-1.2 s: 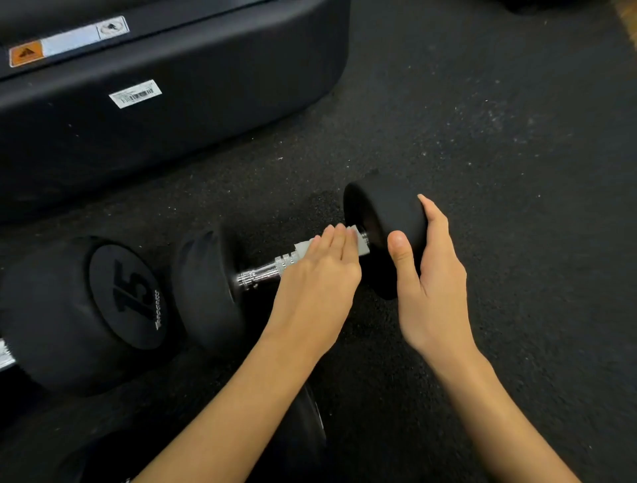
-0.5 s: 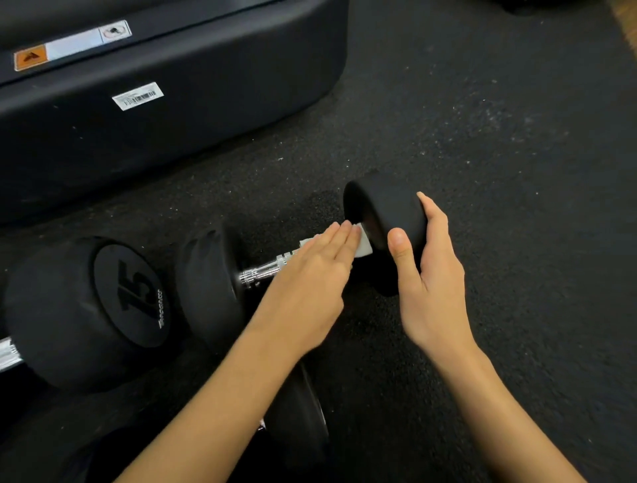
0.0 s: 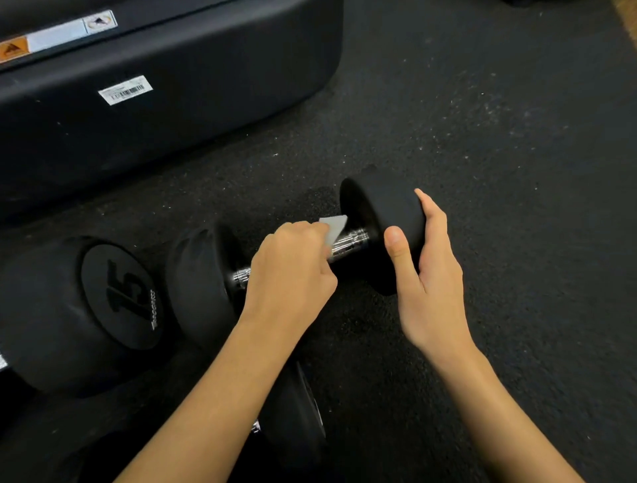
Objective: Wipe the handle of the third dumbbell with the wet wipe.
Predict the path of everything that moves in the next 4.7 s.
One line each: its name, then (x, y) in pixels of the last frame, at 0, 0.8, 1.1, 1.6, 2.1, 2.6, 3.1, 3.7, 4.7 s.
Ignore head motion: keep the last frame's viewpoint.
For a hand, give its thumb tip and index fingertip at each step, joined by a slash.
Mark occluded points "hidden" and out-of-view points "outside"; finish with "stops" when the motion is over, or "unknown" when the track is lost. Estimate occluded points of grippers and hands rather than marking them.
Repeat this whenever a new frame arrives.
white wet wipe: (328, 229) (352, 243) (351, 244) (352, 236) (350, 233) (357, 235) (356, 240) (340, 243) (321, 294)
left hand: (317, 243)/(320, 239) (333, 263)/(337, 236) (339, 259)/(341, 226) (349, 249)/(346, 248) (354, 238)/(344, 241) (335, 248)/(332, 240) (334, 250)/(335, 250) (324, 260)/(318, 221) (317, 323)/(298, 258)
right hand: (395, 228)/(418, 190) (391, 226)/(416, 188) (393, 227)/(415, 190) (391, 227)/(414, 189) (389, 223)/(414, 187) (390, 225)/(414, 190) (388, 221)/(412, 186) (387, 219)/(411, 186) (326, 286)/(308, 271)

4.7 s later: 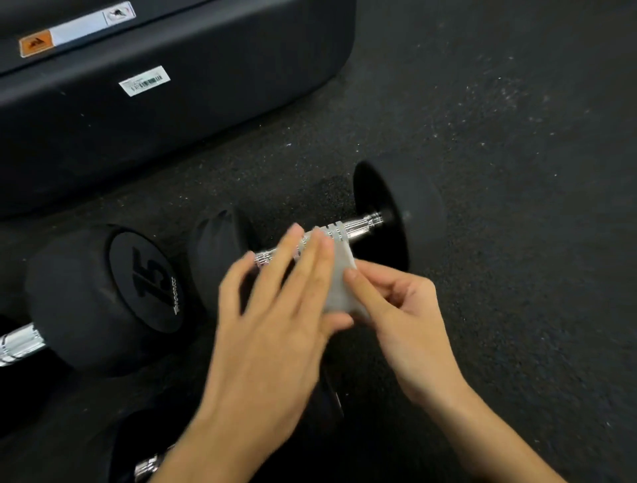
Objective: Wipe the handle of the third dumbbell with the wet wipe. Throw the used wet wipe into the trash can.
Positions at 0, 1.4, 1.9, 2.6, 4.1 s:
white wet wipe: (340, 279) (277, 265) (286, 280) (298, 301) hidden
left hand: (337, 306)/(318, 244) (251, 255)/(235, 209) (250, 258)/(235, 212) (249, 252)/(235, 202) unknown
right hand: (345, 271)/(327, 257) (294, 279)/(274, 253) (268, 270)/(258, 250) (313, 307)/(297, 284) unknown

